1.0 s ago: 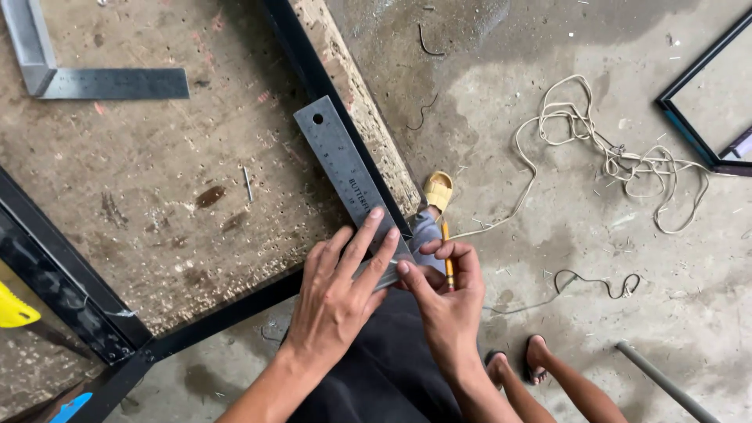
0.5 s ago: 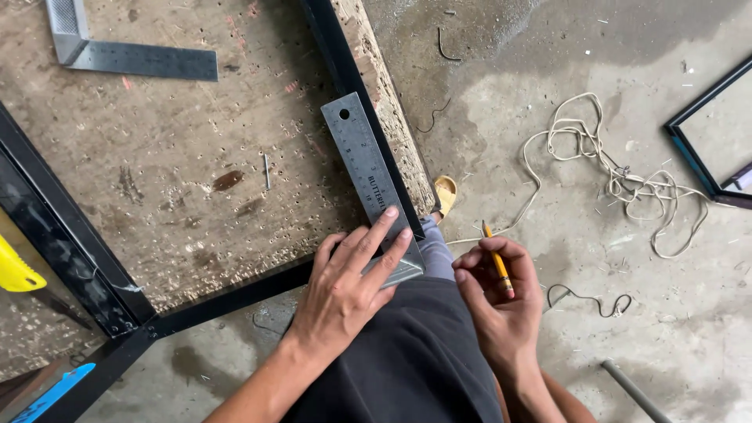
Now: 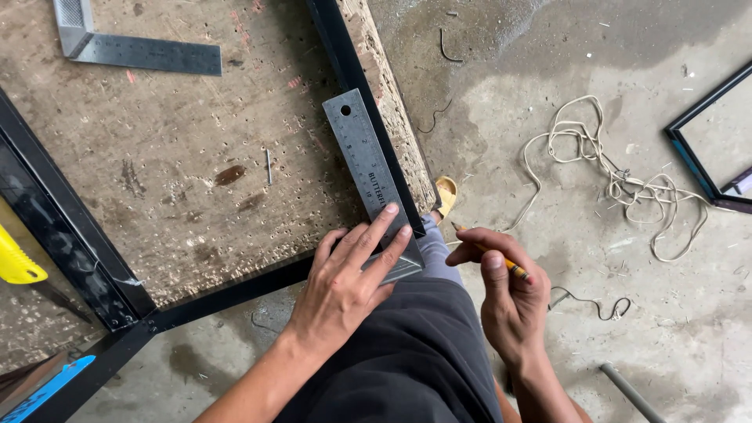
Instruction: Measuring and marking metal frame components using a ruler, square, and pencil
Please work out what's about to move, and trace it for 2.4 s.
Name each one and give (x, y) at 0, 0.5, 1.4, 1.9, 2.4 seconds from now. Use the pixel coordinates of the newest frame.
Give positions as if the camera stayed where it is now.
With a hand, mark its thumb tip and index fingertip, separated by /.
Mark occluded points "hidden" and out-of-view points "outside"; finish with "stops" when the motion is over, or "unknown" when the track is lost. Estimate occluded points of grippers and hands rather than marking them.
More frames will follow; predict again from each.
yellow pencil: (498, 256) (479, 238) (439, 229) (439, 225) (446, 252)
left hand: (388, 285)/(407, 229) (386, 286)/(407, 231) (379, 267)/(404, 231) stops
right hand: (492, 251)/(462, 238) (482, 230)/(476, 231) (433, 226)/(421, 219) (428, 224)/(418, 217) (438, 247)/(427, 243)

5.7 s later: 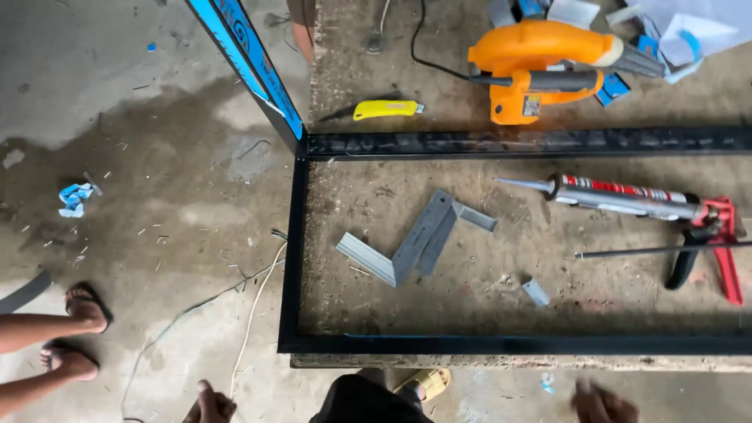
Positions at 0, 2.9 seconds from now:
thin black rod: (664, 249) (593, 237)
left hand: (201, 379)/(228, 402) (452, 299)/(453, 276)
right hand: (581, 384)/(574, 402) (672, 274)/(661, 261)

